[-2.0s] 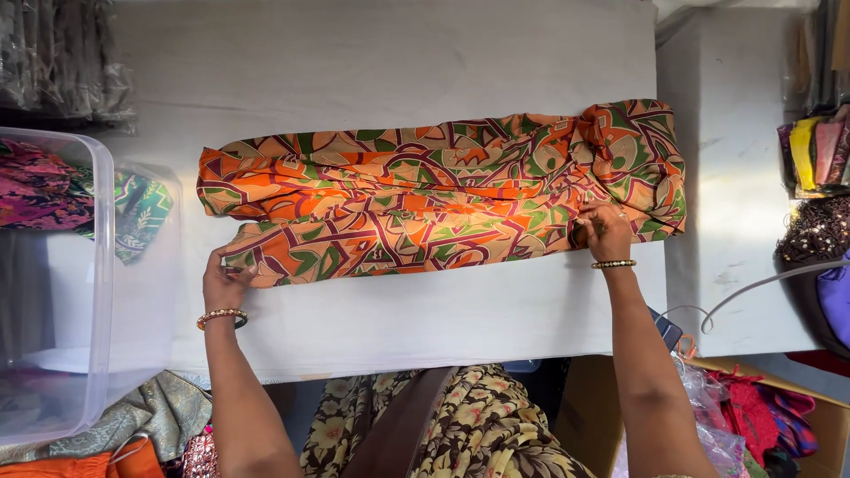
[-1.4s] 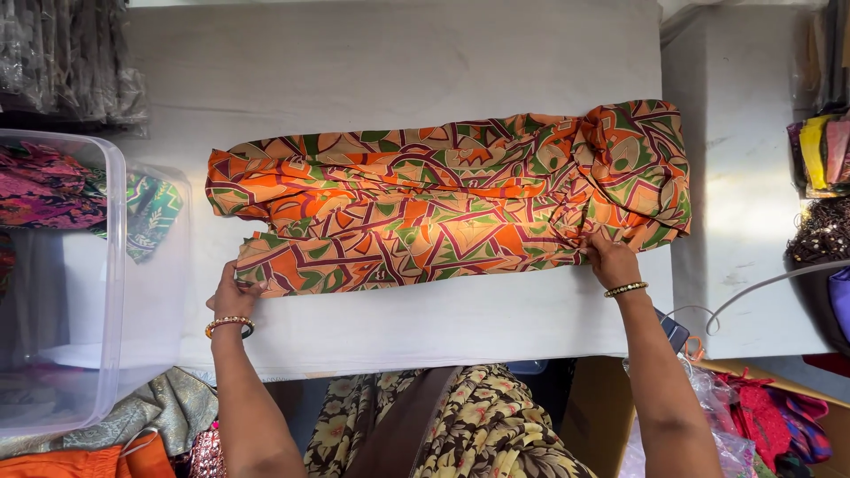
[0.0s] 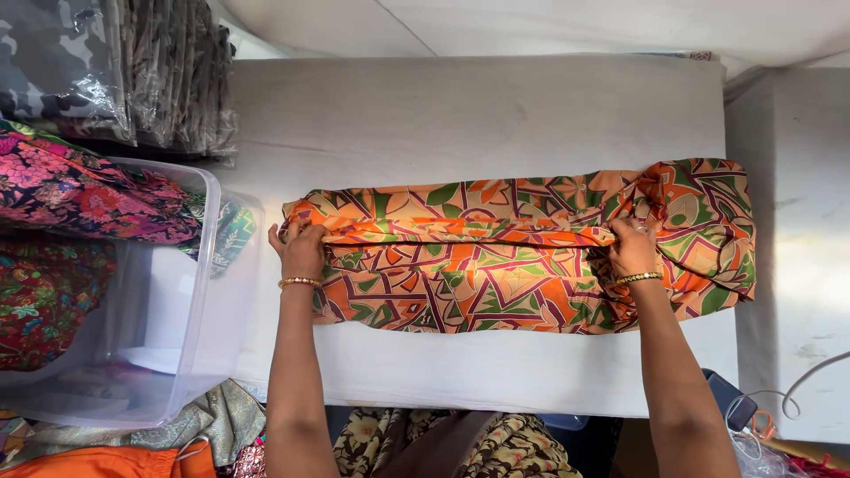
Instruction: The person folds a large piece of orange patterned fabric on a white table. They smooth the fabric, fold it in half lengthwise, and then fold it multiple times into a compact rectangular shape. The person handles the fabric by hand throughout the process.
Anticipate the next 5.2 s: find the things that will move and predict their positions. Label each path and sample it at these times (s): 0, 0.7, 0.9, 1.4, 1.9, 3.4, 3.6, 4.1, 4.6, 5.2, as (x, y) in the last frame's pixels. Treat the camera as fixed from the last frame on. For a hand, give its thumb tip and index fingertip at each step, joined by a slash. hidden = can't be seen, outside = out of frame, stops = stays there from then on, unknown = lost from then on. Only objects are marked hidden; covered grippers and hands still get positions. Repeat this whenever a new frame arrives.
orange patterned fabric garment: (521, 252) (522, 257) (535, 261) (502, 255) (504, 255) (511, 254) (511, 253) (512, 259) (526, 261) (524, 268)
left hand: (317, 241)/(324, 234) (302, 264)/(307, 258) (295, 239)/(279, 227) (311, 232)/(299, 228) (325, 243)/(313, 234) (315, 250)/(315, 235) (311, 239)/(313, 233) (302, 240)/(304, 235) (322, 219)/(320, 206) (371, 242)/(352, 217)
right hand: (616, 240)/(607, 223) (610, 276)/(605, 258) (610, 247)/(611, 228) (725, 233)/(750, 224) (721, 245)/(729, 254) (610, 267)/(602, 255) (608, 260)/(606, 244) (630, 259)/(630, 250) (623, 224)/(625, 217) (557, 241)/(569, 211)

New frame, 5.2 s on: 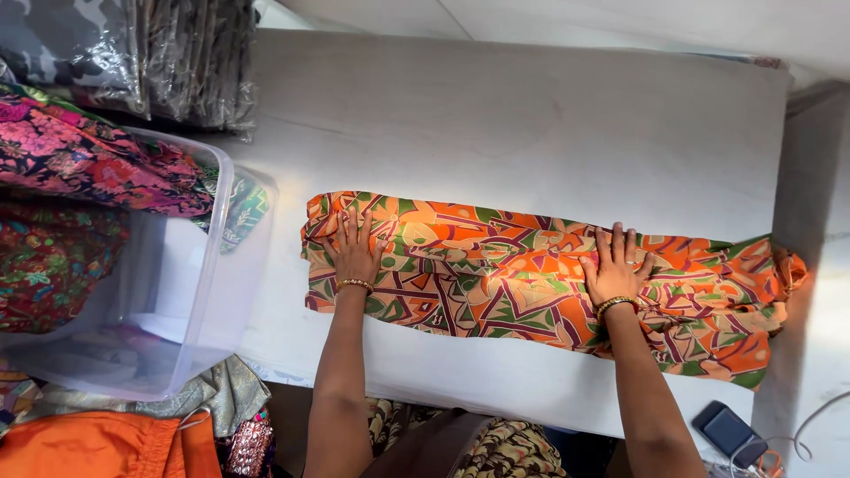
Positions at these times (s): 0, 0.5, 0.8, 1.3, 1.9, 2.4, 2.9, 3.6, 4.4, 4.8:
orange patterned fabric garment: (542, 281) (543, 279) (543, 275) (543, 275) (521, 267) (520, 276) (527, 274) (564, 273) (583, 277) (597, 278)
left hand: (386, 238)/(370, 211) (311, 242)/(305, 234) (322, 268)/(307, 271) (329, 238)/(324, 207) (374, 219)/(369, 199) (499, 277)/(507, 245) (497, 274)/(506, 242) (495, 268)/(501, 236) (640, 323)/(652, 299) (753, 375)/(798, 314)
right hand: (579, 256)/(596, 226) (584, 254)/(603, 225) (585, 249)/(602, 221) (556, 266)/(571, 233) (599, 240)/(611, 223) (789, 347)/(783, 364) (777, 302)/(747, 304) outside (842, 356)/(795, 334) outside

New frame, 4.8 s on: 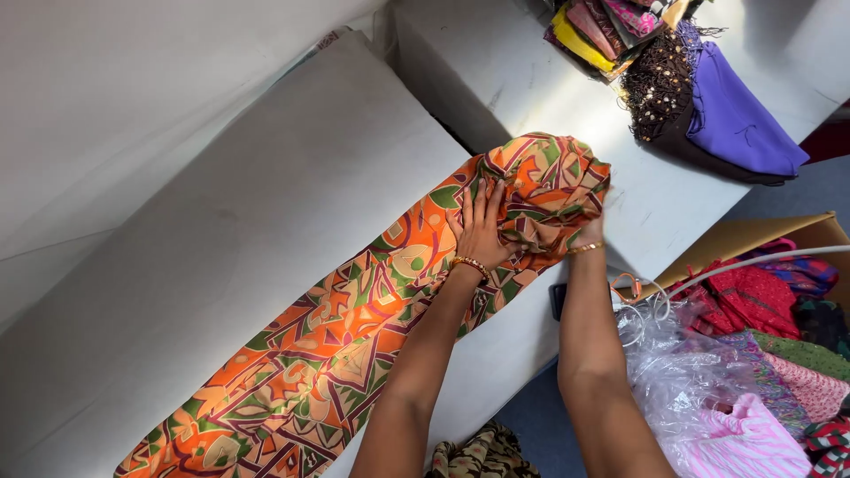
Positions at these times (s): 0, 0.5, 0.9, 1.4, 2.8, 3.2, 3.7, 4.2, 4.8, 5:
orange patterned fabric garment: (372, 316) (355, 333) (342, 343) (341, 334) (332, 343) (329, 339) (336, 341) (329, 348) stops
left hand: (529, 250)/(500, 186) (512, 260)/(506, 219) (448, 337)/(454, 317) (424, 276)/(422, 253) (428, 285)/(419, 257) (443, 248)/(448, 238) (425, 270)/(424, 261) (456, 265)/(456, 257) (457, 302)/(465, 274) (460, 310)/(465, 275)
right hand: (617, 189)/(573, 163) (533, 211)/(522, 193) (527, 269)/(509, 250) (504, 272)/(502, 257) (498, 282)/(509, 247) (528, 239)/(525, 233) (518, 263)/(519, 243) (527, 258)/(529, 251) (519, 249)/(512, 242) (496, 223)/(519, 194)

